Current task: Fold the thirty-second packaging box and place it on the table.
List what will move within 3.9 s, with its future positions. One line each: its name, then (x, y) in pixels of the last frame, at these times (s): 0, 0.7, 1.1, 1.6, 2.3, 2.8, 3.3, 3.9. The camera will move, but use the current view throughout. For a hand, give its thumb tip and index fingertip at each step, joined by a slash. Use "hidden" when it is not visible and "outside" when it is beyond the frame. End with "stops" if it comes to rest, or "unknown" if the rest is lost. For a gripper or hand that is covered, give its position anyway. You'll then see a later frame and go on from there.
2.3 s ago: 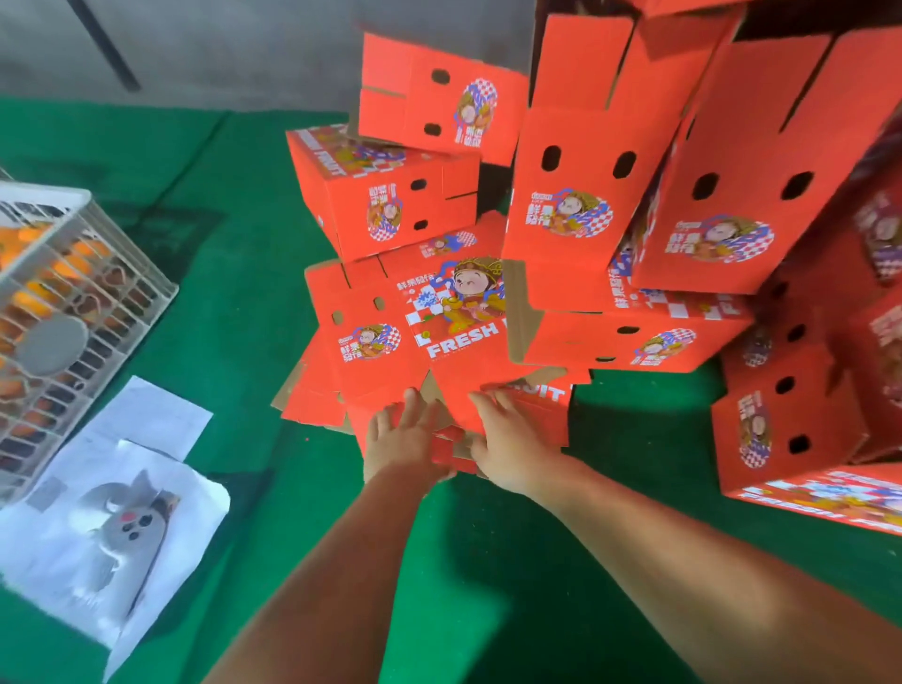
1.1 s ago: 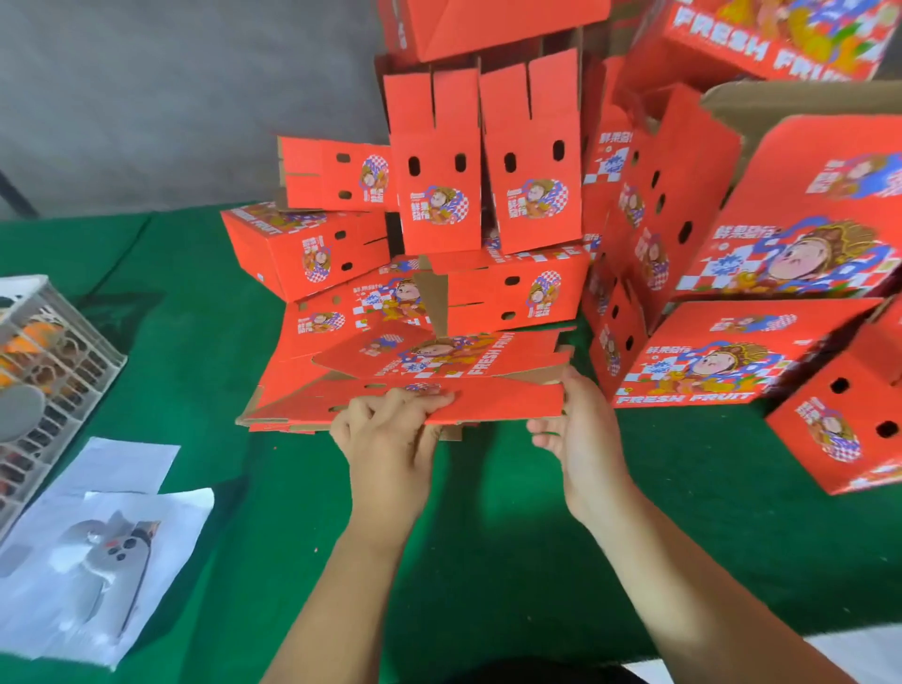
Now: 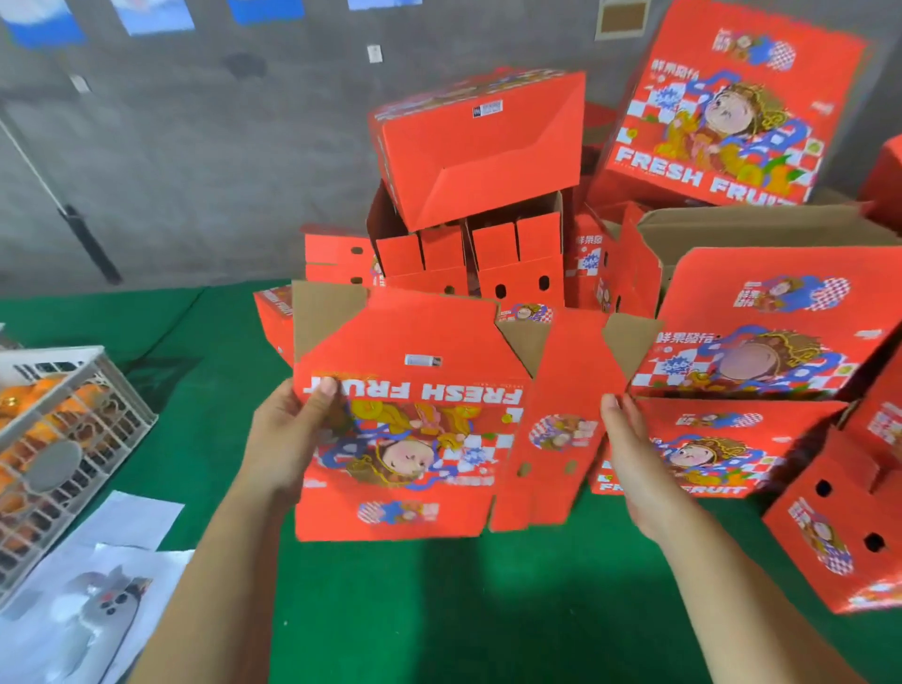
red Fresh Fruit cardboard box: (454, 416) (504, 485) (494, 467) (469, 418) (512, 430) (506, 459) (500, 473) (505, 488)
left hand: (328, 383)/(336, 394) (459, 409)/(432, 402) (435, 405)/(388, 403) (425, 409)/(429, 405) (492, 421)/(447, 375) (388, 444)/(371, 440) (408, 437)/(413, 439) (394, 436)/(392, 430)
right hand: (609, 391)/(628, 387) (590, 399)/(555, 420) (610, 371)/(578, 397) (443, 423)/(466, 376) (579, 342)/(552, 361) (631, 396)/(619, 388) (581, 372)/(557, 405) (573, 427)/(570, 425)

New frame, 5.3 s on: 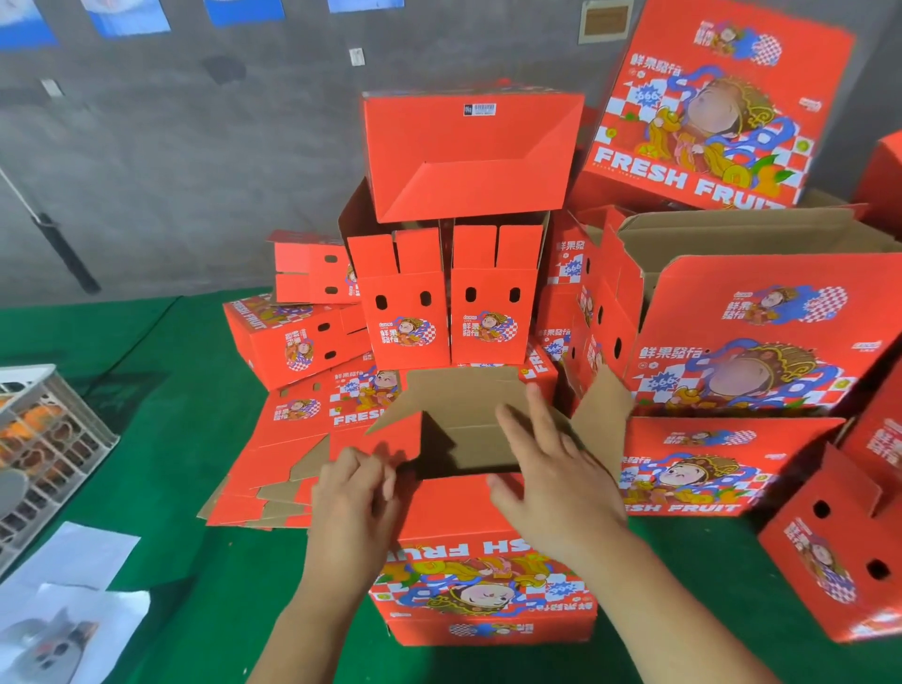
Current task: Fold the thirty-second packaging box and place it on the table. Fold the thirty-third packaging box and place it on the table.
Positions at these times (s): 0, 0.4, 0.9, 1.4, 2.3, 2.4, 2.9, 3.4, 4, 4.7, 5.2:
red Fresh Fruit cardboard box: (482, 522) (478, 521) (468, 525) (480, 528) (469, 487) (483, 514) (519, 541) (693, 539) (760, 493) (727, 506) (727, 506)
left hand: (402, 488)/(394, 491) (409, 454)/(393, 394) (367, 415)/(369, 401) (423, 486)/(380, 427) (400, 543)/(385, 471) (416, 594)/(397, 521) (449, 669)/(456, 611) (589, 631)/(598, 605) (677, 573)/(655, 572) (572, 555)/(573, 541) (406, 516)/(406, 502)
right hand: (494, 475)/(500, 407) (558, 457)/(622, 378) (541, 427)/(542, 451) (507, 476)/(534, 411) (574, 554)/(576, 516) (603, 613)/(602, 566) (600, 642)/(686, 595) (687, 646)/(791, 627) (643, 569)/(784, 560) (607, 591)/(619, 581) (442, 512)/(439, 499)

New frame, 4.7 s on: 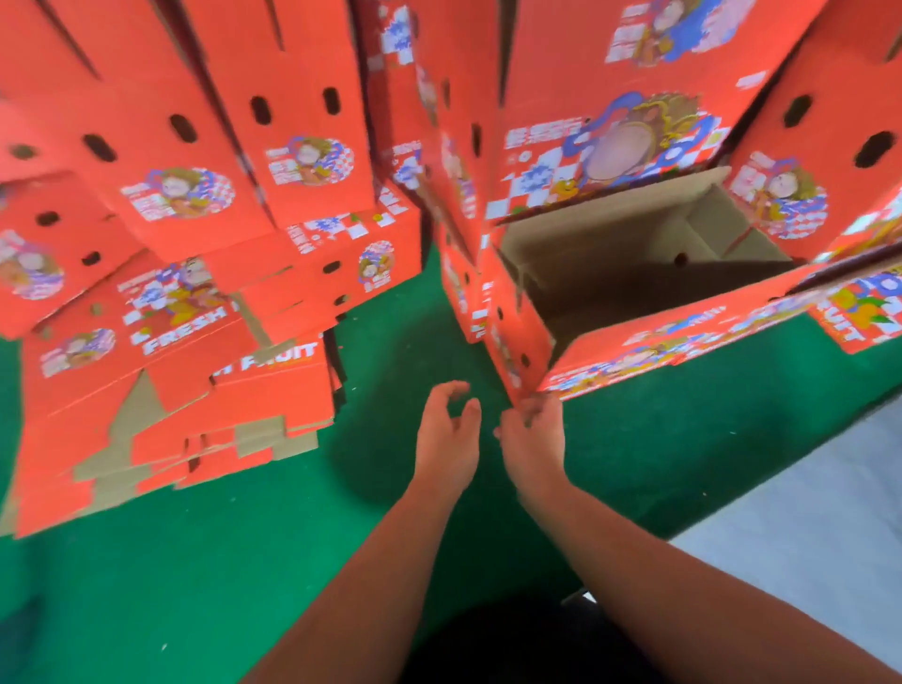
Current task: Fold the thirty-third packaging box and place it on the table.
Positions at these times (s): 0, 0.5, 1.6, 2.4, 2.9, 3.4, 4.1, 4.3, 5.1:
red Fresh Fruit cardboard box: (169, 367) (169, 367) (185, 417) (178, 446) (203, 367) (213, 377) (154, 328) (159, 324) (240, 369)
left hand: (475, 405)/(473, 393) (280, 438)/(274, 422) (288, 479)/(279, 423) (137, 552)/(111, 535) (129, 474)/(36, 438) (8, 472)/(11, 441) outside outside/(103, 324) (150, 360)/(74, 302)
right hand: (513, 422)/(521, 409) (325, 414)/(316, 400) (302, 408)/(279, 345) (314, 436)/(323, 409) (363, 322)/(380, 325) (361, 278)/(382, 284) (92, 421)/(148, 289) outside/(94, 274) (291, 325)/(302, 324)

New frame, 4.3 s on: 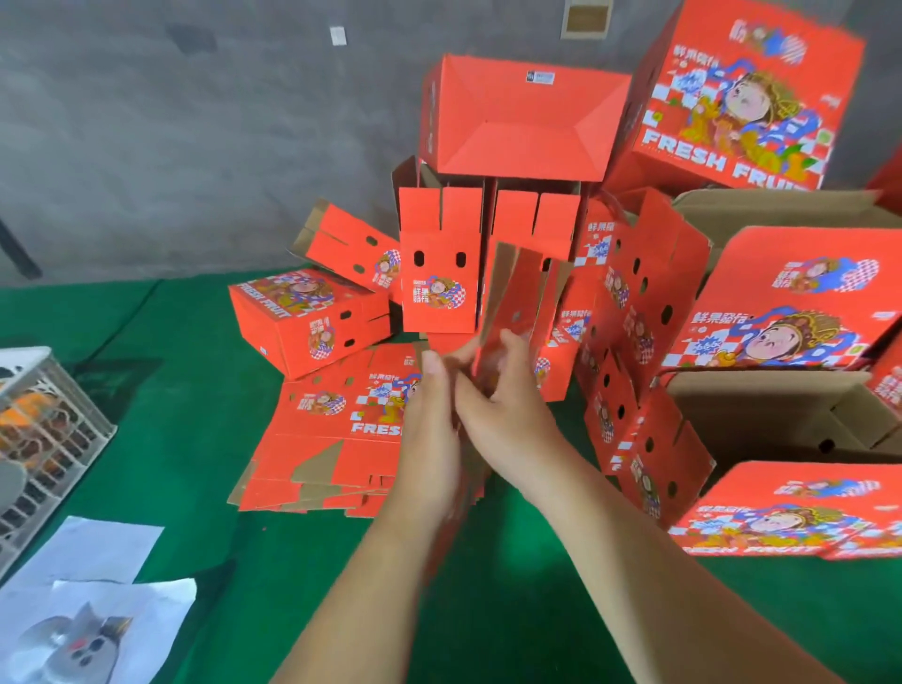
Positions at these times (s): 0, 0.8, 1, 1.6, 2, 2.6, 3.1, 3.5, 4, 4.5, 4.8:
red Fresh Fruit cardboard box: (486, 367) (556, 393) (572, 369) (507, 383) (487, 428) (497, 444) (491, 443) (506, 451) (495, 455) (498, 474) (493, 475)
left hand: (446, 349)/(500, 352) (454, 389)/(423, 349) (430, 363)/(368, 336) (359, 367)/(366, 365) (412, 416)/(368, 373) (407, 441)/(413, 430) (413, 407)/(377, 361) (439, 411)/(443, 393) (469, 388)/(457, 364) (472, 419)/(442, 370) (470, 417)/(412, 391)
right hand: (437, 371)/(482, 332) (619, 367)/(610, 372) (685, 346)/(670, 361) (642, 325)/(690, 313) (599, 348)/(569, 362) (607, 402)/(598, 380) (584, 421)/(600, 378) (608, 432)/(610, 379) (570, 443)/(567, 406) (556, 405)/(576, 394) (530, 437)/(567, 388)

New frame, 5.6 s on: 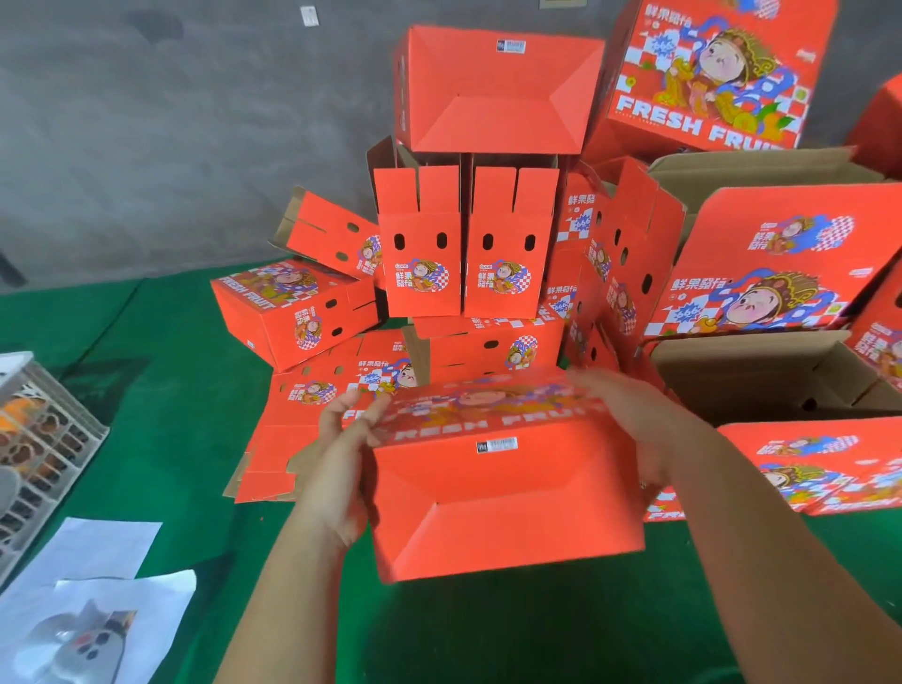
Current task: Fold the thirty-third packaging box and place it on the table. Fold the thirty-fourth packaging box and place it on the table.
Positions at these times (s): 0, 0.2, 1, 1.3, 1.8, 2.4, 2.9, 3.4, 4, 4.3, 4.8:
red Fresh Fruit cardboard box: (500, 472) (498, 468) (548, 218) (646, 11) outside (740, 110) stops
red Fresh Fruit cardboard box: (331, 402) (331, 402) (331, 402) (331, 402) (331, 402) (331, 402) (331, 402) (370, 329) (361, 386) (405, 456) (589, 587)
left hand: (374, 442)/(369, 398) (368, 425)/(371, 389) (503, 278)/(454, 221) (623, 126)/(554, 77) (769, 117)/(769, 77) (534, 308)/(551, 291) (447, 430)/(447, 424) (416, 472)/(412, 419) (399, 482)/(393, 420) (420, 493)/(344, 451) (385, 484)/(361, 469)
right hand: (563, 376)/(558, 383) (575, 402)/(566, 378) (681, 255)/(748, 166) (722, 124)/(778, 37) (783, 146)/(858, 81) (529, 327)/(535, 284) (458, 428)/(468, 418) (488, 429)/(483, 430) (513, 434)/(520, 425) (569, 440)/(568, 434) (629, 424)/(617, 436)

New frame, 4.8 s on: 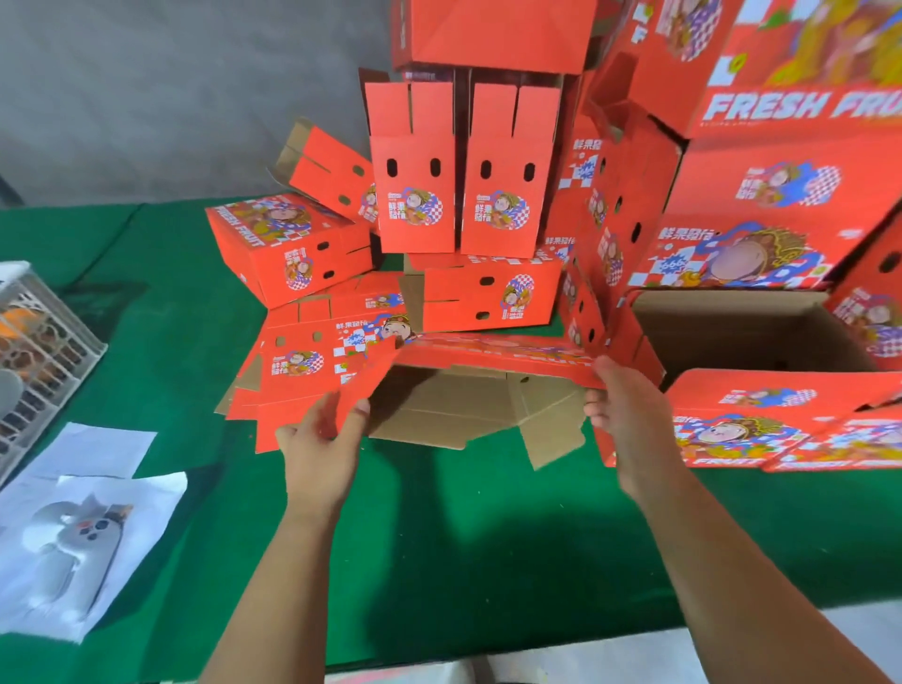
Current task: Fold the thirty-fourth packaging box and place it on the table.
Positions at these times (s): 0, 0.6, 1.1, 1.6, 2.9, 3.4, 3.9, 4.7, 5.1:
red Fresh Fruit cardboard box: (472, 388) (569, 433) (621, 439) (669, 463) (522, 460) (552, 450) (577, 441) (583, 439) (563, 433)
left hand: (364, 402)/(343, 390) (434, 463)/(408, 389) (538, 439)/(461, 341) (502, 392)/(521, 389) (381, 329)/(386, 350) unknown
right hand: (598, 362)/(587, 375) (621, 419)/(656, 334) (639, 382)/(633, 365) (664, 361)/(645, 350) (550, 377)/(562, 332) unknown

